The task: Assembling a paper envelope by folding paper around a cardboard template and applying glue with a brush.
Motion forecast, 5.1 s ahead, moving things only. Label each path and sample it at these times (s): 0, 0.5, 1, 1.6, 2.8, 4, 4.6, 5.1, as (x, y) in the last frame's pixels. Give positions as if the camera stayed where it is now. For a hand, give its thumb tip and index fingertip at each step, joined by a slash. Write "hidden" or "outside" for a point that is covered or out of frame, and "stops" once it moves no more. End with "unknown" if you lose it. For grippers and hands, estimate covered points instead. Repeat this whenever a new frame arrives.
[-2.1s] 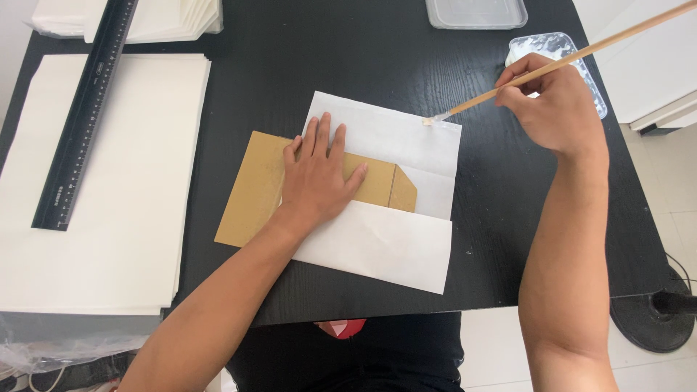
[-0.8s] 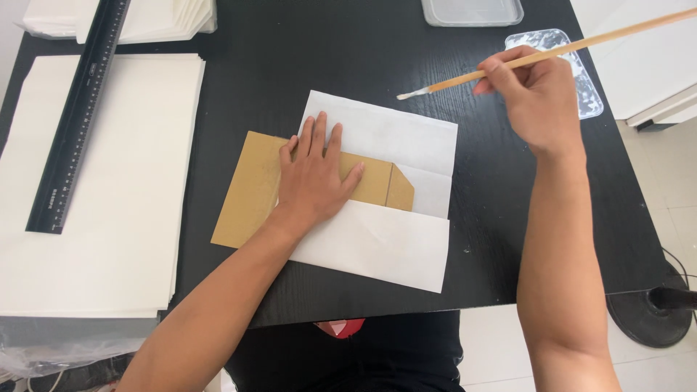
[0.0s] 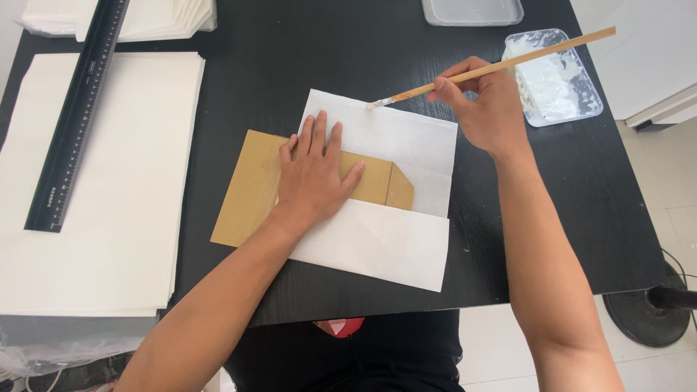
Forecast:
long wooden glue brush: (492, 68) (523, 62) (555, 61) (565, 67) (605, 73) (517, 65) (575, 61) (592, 58)
right hand: (434, 79)/(437, 85) (460, 81)/(462, 91) (489, 88)/(492, 96) (494, 94)/(492, 95) (537, 103)/(533, 107) (457, 83)/(458, 92) (519, 87)/(514, 108) (541, 71)/(536, 74)

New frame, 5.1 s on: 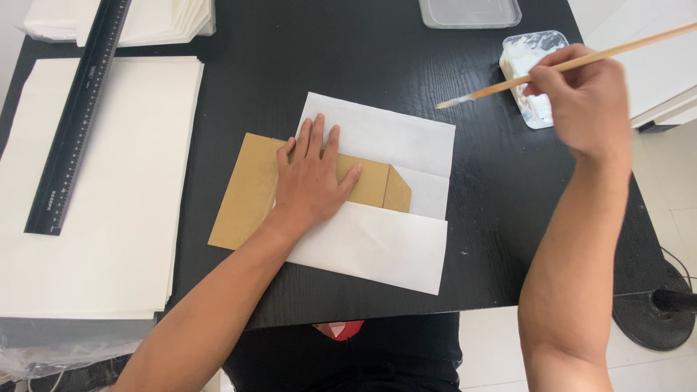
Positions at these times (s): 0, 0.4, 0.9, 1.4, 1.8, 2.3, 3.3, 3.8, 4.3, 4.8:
long wooden glue brush: (588, 59) (539, 64) (575, 60) (592, 61) (579, 62) (537, 67) (436, 85) (497, 75) (555, 62) (520, 71)
right hand: (537, 73)/(532, 76) (476, 83)/(476, 94) (516, 78)/(511, 92) (538, 89)/(529, 102) (517, 91)/(510, 110) (468, 78)/(465, 80) (394, 91)/(387, 90) (446, 88)/(438, 96) (496, 83)/(482, 94) (468, 89)/(459, 97)

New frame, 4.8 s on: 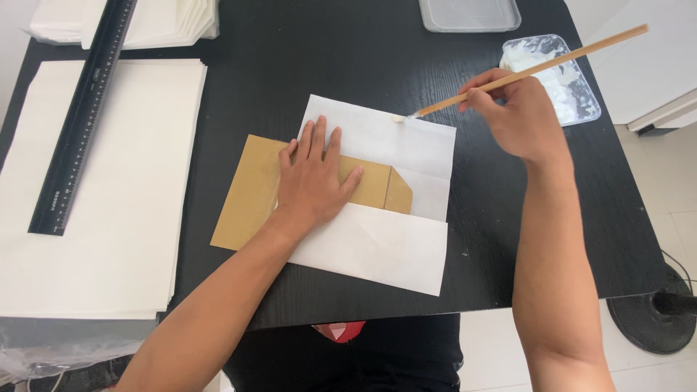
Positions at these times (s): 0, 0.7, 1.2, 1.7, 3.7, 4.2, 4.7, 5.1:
long wooden glue brush: (522, 74) (516, 77) (576, 69) (645, 79) (590, 145) stops
left hand: (359, 167)/(337, 129) (359, 167)/(337, 130) (359, 167)/(338, 129) (360, 167)/(338, 129) (301, 292)/(294, 275) (310, 285)/(305, 257) (310, 277)/(309, 250) (311, 278)/(310, 249)
right hand: (470, 91)/(461, 99) (461, 89)/(452, 98) (517, 90)/(509, 104) (602, 78)/(592, 78) (665, 197)/(675, 169) (412, 199)/(400, 188) (481, 184)/(459, 176) (467, 159)/(472, 126)

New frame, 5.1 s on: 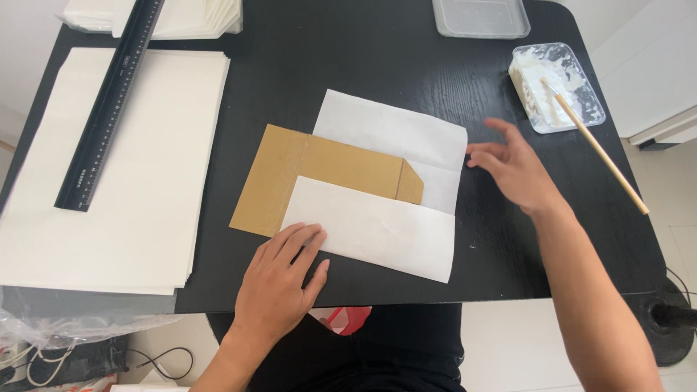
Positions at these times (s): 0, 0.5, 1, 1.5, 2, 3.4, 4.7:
left hand: (325, 260)/(325, 232) (324, 260)/(322, 232) (323, 258)/(323, 235) (326, 255)/(328, 233) (338, 244)/(336, 215) (349, 239)/(343, 201) (348, 236)/(344, 200)
right hand: (476, 155)/(481, 124) (407, 96)/(412, 107) (401, 98)/(401, 105) (402, 94)/(402, 102) (387, 153)/(388, 149) (383, 188)/(383, 187) (385, 189)/(382, 189)

